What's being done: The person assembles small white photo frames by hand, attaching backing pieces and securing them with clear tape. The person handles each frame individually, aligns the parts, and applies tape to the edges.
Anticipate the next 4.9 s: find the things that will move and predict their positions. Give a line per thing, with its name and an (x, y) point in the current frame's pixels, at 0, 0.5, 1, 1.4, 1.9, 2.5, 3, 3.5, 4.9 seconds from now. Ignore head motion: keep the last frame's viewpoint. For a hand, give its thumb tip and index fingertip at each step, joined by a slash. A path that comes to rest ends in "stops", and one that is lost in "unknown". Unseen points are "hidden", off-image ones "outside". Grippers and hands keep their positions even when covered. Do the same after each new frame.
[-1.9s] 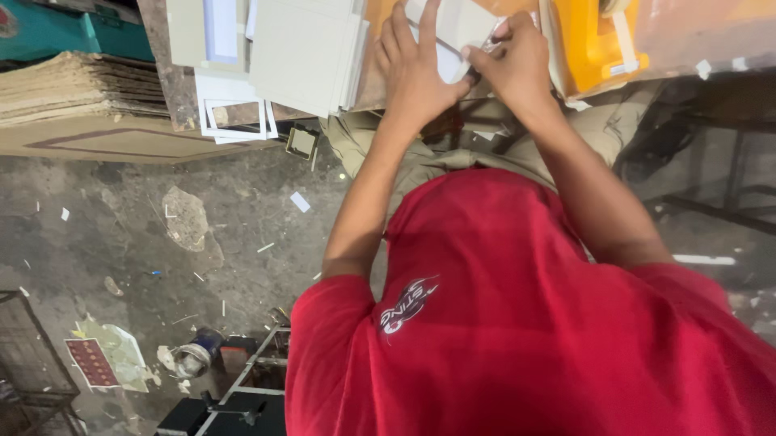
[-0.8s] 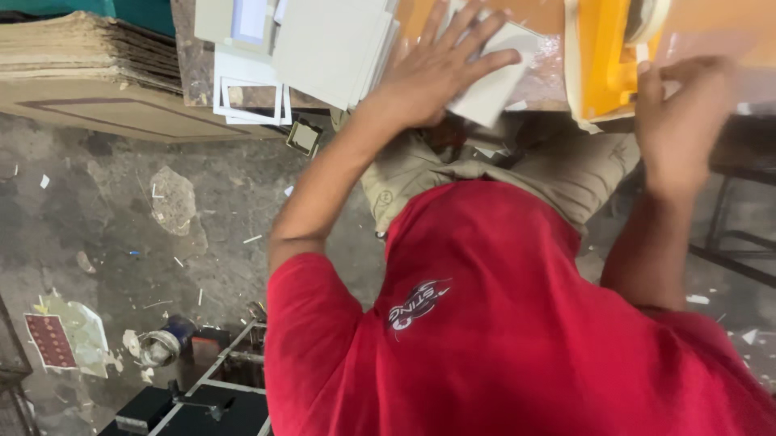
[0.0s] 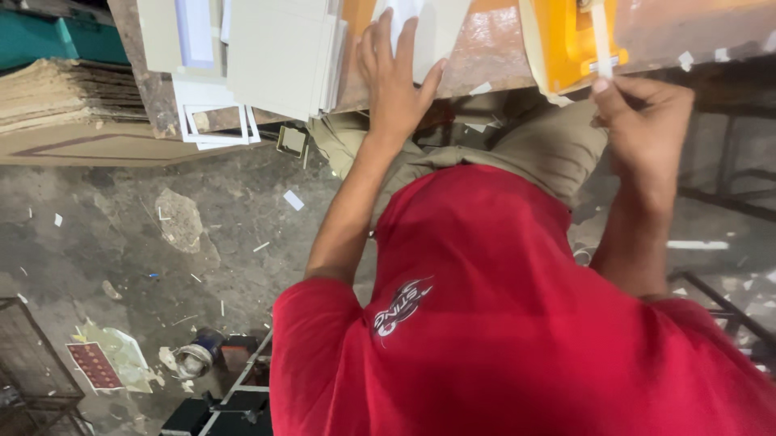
small white cardboard frame with window: (427, 34) (433, 35) (426, 35) (432, 39) (428, 42) (444, 71) (435, 48) (421, 38) (423, 27)
small piece of tape: hidden (615, 105) (469, 100) (447, 61) (441, 69) (446, 101) (439, 76) (432, 66) hidden
left hand: (441, 62)/(411, 21) (449, 70)/(408, 18) (443, 76)/(395, 1) (443, 86)/(404, 7) (441, 93)/(397, 8) (441, 125)/(405, 28) (441, 105)/(391, 15) (429, 90)/(397, 10) (441, 70)/(391, 14)
right hand: (598, 83)/(597, 88) (624, 106)/(642, 97) (472, 103)/(474, 98) (450, 62)/(476, 40) (451, 79)/(473, 55) (524, 56)/(543, 37) (611, 60)/(614, 63) (617, 105)/(620, 104) (461, 58)/(479, 26)

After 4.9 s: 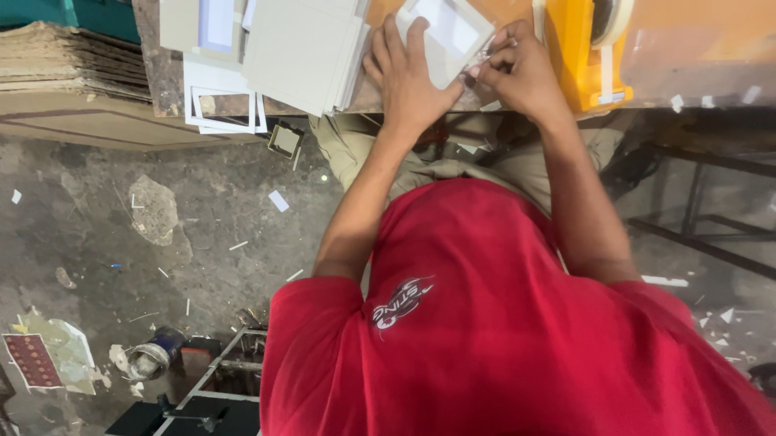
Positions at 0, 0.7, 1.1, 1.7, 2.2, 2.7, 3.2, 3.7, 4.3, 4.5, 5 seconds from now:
small white cardboard frame with window: (446, 36) (449, 41) (452, 36) (458, 40) (458, 41) (457, 37) (457, 35) (450, 37) (493, 67) (481, 77) (448, 58)
left hand: (458, 79)/(420, 18) (460, 81)/(422, 20) (463, 77)/(422, 17) (468, 82)/(429, 19) (467, 80)/(431, 17) (465, 82)/(433, 22) (468, 76)/(433, 17) (467, 78)/(417, 24) (485, 132)/(456, 49) (483, 142)/(462, 69) (437, 115)/(431, 27)
right hand: (476, 71)/(498, 44) (462, 68)/(497, 41) (462, 72)/(497, 53) (477, 75)/(506, 56) (477, 75)/(500, 59) (479, 75)/(502, 58) (477, 73)/(495, 56) (471, 77)/(466, 71) (491, 97)/(505, 64) (500, 76)/(517, 65) (621, 89)/(630, 82)

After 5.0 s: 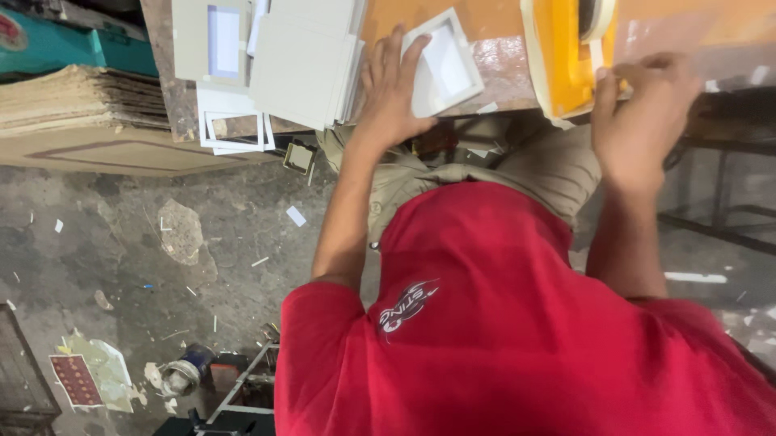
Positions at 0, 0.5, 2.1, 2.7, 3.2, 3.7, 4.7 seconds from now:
white cardboard frame blank with window flap: hidden hidden hidden hidden (316, 62) (428, 81) (422, 63)
small piece of tape: hidden hidden hidden hidden hidden (498, 52) (515, 44)
left hand: (434, 119)/(422, 35) (427, 124)/(390, 47) unknown
right hand: (610, 82)/(619, 75) (617, 91)/(617, 113) (506, 148)/(525, 117) (501, 149)/(532, 116) (503, 150)/(522, 121) (480, 85)/(500, 53) (478, 78)/(507, 41)

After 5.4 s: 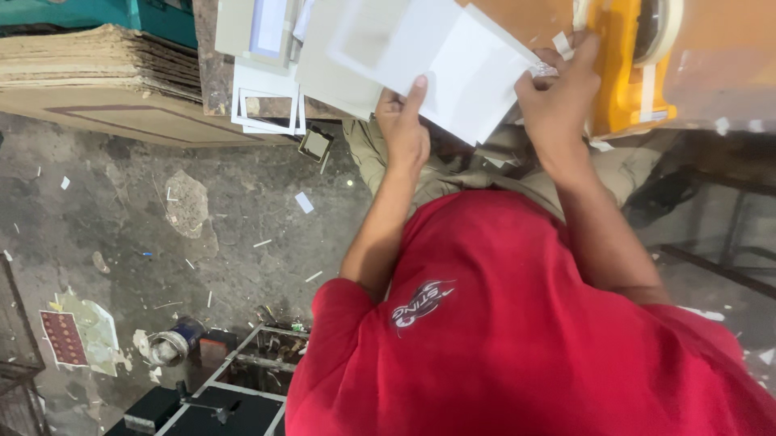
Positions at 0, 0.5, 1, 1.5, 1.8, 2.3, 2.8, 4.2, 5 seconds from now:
white cardboard frame blank with window flap: (443, 67) (455, 49) (466, 45) (467, 74) (464, 78) (464, 80) (464, 80) (472, 117) (468, 118)
small piece of tape: (563, 45) (582, 64) (572, 90) (583, 72) (583, 83) (545, 97) (540, 97) hidden hidden
left hand: (421, 82)/(415, 72) (457, 113)/(457, 141) (488, 58)/(511, 22) (483, 88)/(506, 61) (481, 90)/(506, 67) (479, 94)/(506, 71) (484, 95)/(506, 72) (485, 48)/(490, 38) (493, 44)/(494, 34)
right hand: (529, 71)/(565, 37) (550, 63)/(588, 57) (548, 69)/(581, 71) (592, 75)/(583, 72) (584, 84)/(585, 76) (557, 94)/(594, 17) (551, 92)/(586, 20) (520, 65)/(517, 50) (516, 60)/(511, 52)

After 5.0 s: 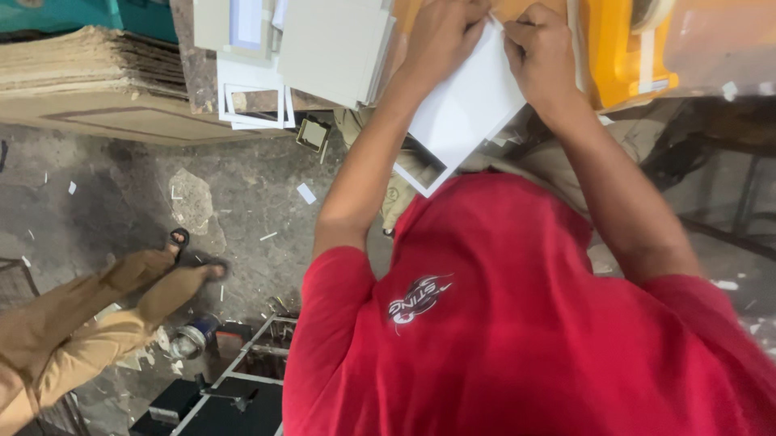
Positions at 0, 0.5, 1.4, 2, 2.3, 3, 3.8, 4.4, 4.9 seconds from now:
white cardboard frame blank with window flap: (463, 104) (465, 106) (462, 94) (460, 95) (459, 96) (495, 96) (512, 101) (487, 100) (504, 90)
small piece of tape: hidden hidden hidden (640, 102) (636, 134) (566, 80) (548, 97) (540, 103) hidden
left hand: (484, 23)/(486, 11) (482, 23)/(490, 6) (444, 14)/outside (438, 13)/outside (442, 11)/outside (504, 57)/(515, 42) (511, 86)/(507, 93) (509, 101)/(502, 106) (493, 83)/(494, 74)
right hand: (510, 38)/(504, 31) (506, 32)/(505, 16) (661, 89)/(664, 82) (642, 106)/(637, 109) (642, 135)/(643, 130) (580, 76)/(611, 26) (564, 95)/(595, 55) (555, 102)/(589, 61) (563, 66)/(599, 27)

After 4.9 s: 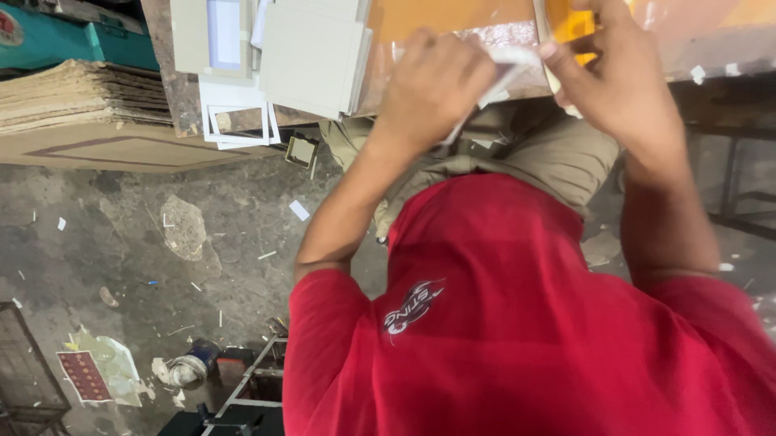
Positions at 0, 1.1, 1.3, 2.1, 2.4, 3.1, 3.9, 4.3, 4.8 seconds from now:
white cardboard frame blank with window flap: (487, 79) (469, 86) (468, 85) (484, 90) (490, 90) (492, 92) (485, 71) (437, 108) (484, 135)
small piece of tape: hidden hidden hidden hidden hidden (638, 110) (631, 65) (535, 61) (543, 93)
left hand: (476, 72)/(477, 63) (441, 4)/outside (443, 8)/outside (441, 11)/outside (440, 14)/(452, 1) (439, 22)/(457, 1) (409, 71)/(429, 30) (392, 88)/(396, 41) (459, 115)/(463, 104)
right hand: (544, 52)/(576, 12) (473, 24)/(465, 14) (470, 27)/(464, 15) (644, 67)/(651, 55) (642, 53)/(641, 59) (644, 122)/(649, 111) (536, 126)/(658, 77) (512, 116)/(575, 44) (541, 89)/(548, 83)

